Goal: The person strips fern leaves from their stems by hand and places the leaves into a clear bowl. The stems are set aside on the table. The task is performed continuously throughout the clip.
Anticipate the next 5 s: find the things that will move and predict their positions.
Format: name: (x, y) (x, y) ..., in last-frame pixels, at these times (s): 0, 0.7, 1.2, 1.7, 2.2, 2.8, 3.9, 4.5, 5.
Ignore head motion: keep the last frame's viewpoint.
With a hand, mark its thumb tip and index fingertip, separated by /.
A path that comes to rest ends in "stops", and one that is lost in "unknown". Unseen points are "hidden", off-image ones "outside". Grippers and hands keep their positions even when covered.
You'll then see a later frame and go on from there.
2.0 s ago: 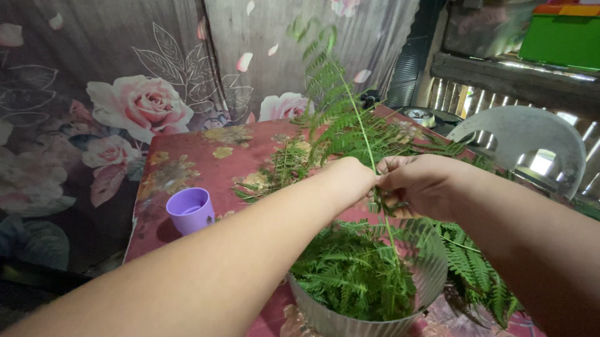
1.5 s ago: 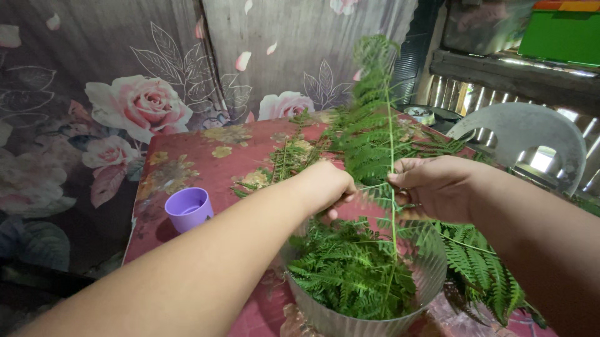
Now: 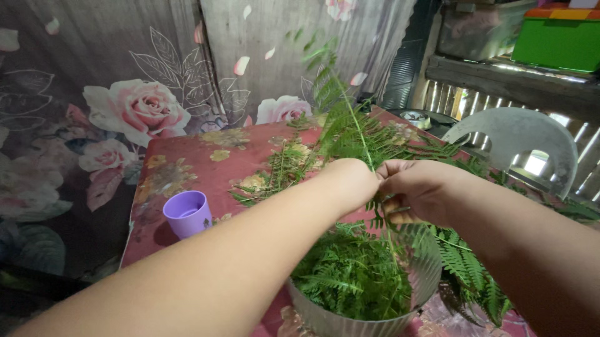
long fern frond: (367, 157) (373, 168) (370, 167) (406, 170) (377, 166) (377, 170) (378, 141) (373, 139) (367, 140)
left hand: (373, 184)/(366, 191) (354, 182)/(355, 188) (366, 184)/(367, 192) (332, 204)/(333, 211) (364, 188)/(363, 191) (319, 182)/(318, 181) (373, 155)/(367, 158) (369, 170)/(363, 171) (367, 165)/(365, 159)
right hand: (376, 190)/(377, 185) (385, 182)/(379, 182) (378, 181)/(374, 181) (414, 166)/(411, 169) (386, 180)/(384, 184) (379, 176)/(381, 177) (382, 148)/(385, 150) (372, 173)/(370, 164) (373, 169)/(376, 148)

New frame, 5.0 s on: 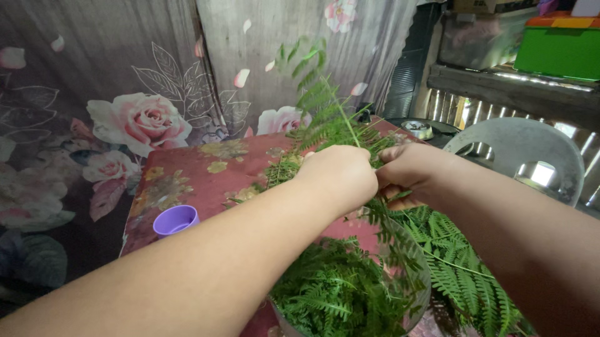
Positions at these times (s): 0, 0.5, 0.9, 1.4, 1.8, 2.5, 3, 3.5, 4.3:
long fern frond: (364, 154) (384, 168) (370, 168) (374, 170) (379, 171) (402, 220) (384, 225) (388, 219) (390, 168)
left hand: (362, 180)/(361, 174) (347, 179)/(348, 183) (363, 187)/(363, 187) (368, 181)/(368, 181) (368, 185)/(372, 186) (330, 234)/(339, 222) (363, 236)/(364, 236) (290, 173)/(290, 175) (390, 171)/(384, 182)
right hand: (370, 183)/(374, 161) (393, 175)/(386, 176) (365, 182)/(372, 184) (373, 181)/(374, 182) (382, 185)/(382, 186) (406, 220)/(407, 229) (387, 236)/(392, 246) (392, 235)/(389, 233) (399, 192)/(392, 193)

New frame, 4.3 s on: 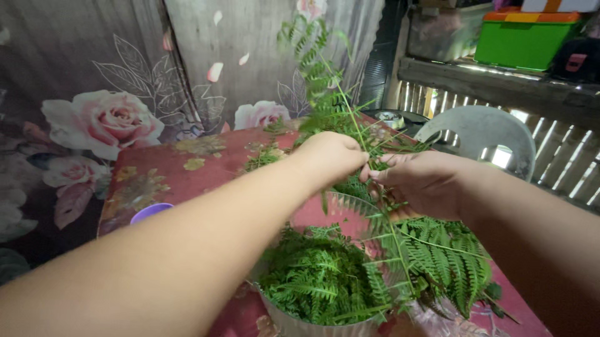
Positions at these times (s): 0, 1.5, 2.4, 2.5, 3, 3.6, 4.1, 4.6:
long fern frond: (364, 154) (396, 161) (371, 162) (371, 165) (376, 164) (401, 166) (374, 164) (377, 173)
left hand: (363, 158)/(359, 169) (300, 224)/(309, 222) (359, 163)/(358, 164) (357, 166)/(356, 166) (367, 159)/(363, 163) (301, 208)/(300, 207) (355, 152)/(357, 150) (358, 166)/(359, 163)
right hand: (373, 177)/(366, 178) (402, 161)/(400, 158) (363, 155)/(366, 152) (366, 158)/(368, 153) (371, 156)/(371, 154) (404, 158)/(404, 163) (379, 153)/(374, 164) (373, 157)/(365, 160)

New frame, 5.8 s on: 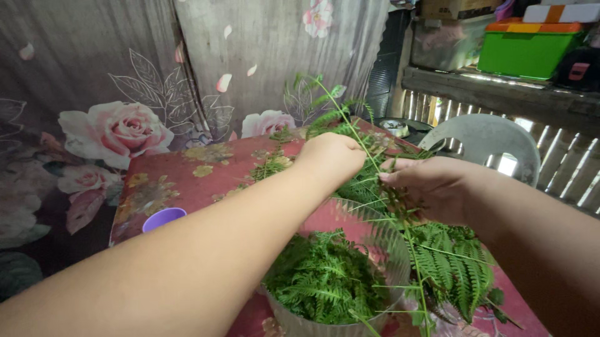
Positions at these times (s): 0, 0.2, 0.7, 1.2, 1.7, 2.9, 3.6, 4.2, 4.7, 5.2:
long fern frond: (382, 183) (384, 176) (390, 184) (392, 184) (411, 184) (387, 184) (390, 185) (388, 186) (401, 179) (405, 166)
left hand: (358, 156)/(360, 156) (361, 156)/(364, 157) (368, 173)/(363, 174) (372, 176)/(365, 178) (324, 225)/(319, 229) (365, 179)/(368, 177) (332, 156)/(337, 157) (367, 179)/(365, 177) (343, 193)/(341, 194) (373, 201)/(382, 196)
right hand: (385, 176)/(383, 177) (386, 163)/(382, 170) (375, 174)/(373, 172) (379, 180)/(380, 172) (412, 166)/(408, 170) (376, 178)/(371, 171) (391, 180)/(389, 178) (374, 174)/(374, 173) (392, 173)/(390, 166) (397, 132)/(398, 136)

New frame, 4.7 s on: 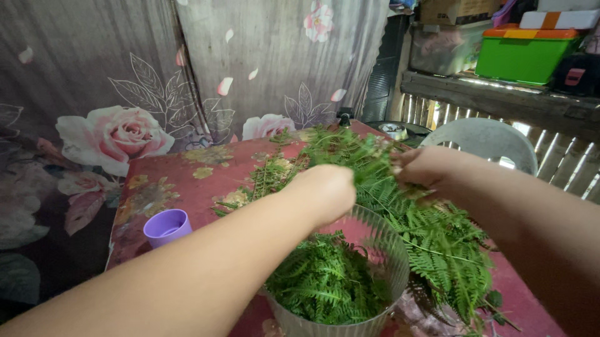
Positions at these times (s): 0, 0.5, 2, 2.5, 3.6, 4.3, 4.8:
long fern frond: (399, 183) (404, 170) (329, 119) hidden (421, 160) stops
curled fern frond: hidden hidden hidden (454, 164) (454, 164) (458, 192) (480, 180)
left hand: (342, 197)/(340, 197) (372, 205)/(380, 199) (364, 239)/(352, 228) (318, 167)/(289, 146) (401, 210)/(370, 197) (394, 218)/(366, 205) (392, 225)/(366, 215)
right hand: (391, 176)/(388, 170) (396, 136)/(396, 139) (387, 155)/(376, 158) (428, 179)/(424, 179) (465, 193)/(461, 189) (504, 220)/(499, 208) (541, 159)/(521, 165)

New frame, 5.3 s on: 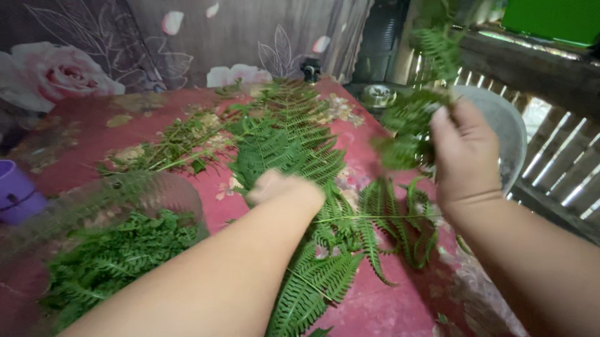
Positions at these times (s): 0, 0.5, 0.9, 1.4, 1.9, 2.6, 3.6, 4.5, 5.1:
curled fern frond: (427, 103) (322, 65) (246, 68) (184, 94) (213, 152) (228, 160) (247, 153) (229, 149) (221, 148)
left hand: (325, 172)/(304, 173) (320, 71)/(335, 75) (206, 57)/(215, 58) (104, 73)/(106, 71) (133, 135)/(143, 153) (171, 165)/(174, 179) (131, 216)/(139, 211) (171, 161)/(182, 170) (155, 160)/(164, 170)
right hand: (435, 114)/(426, 95) (362, 144)/(359, 133) (275, 136)/(253, 151) (126, 134)/(115, 146) (132, 163)/(130, 164) (143, 176)/(145, 169) (188, 164)/(196, 160) (140, 162)/(141, 139) (117, 170)/(123, 148)

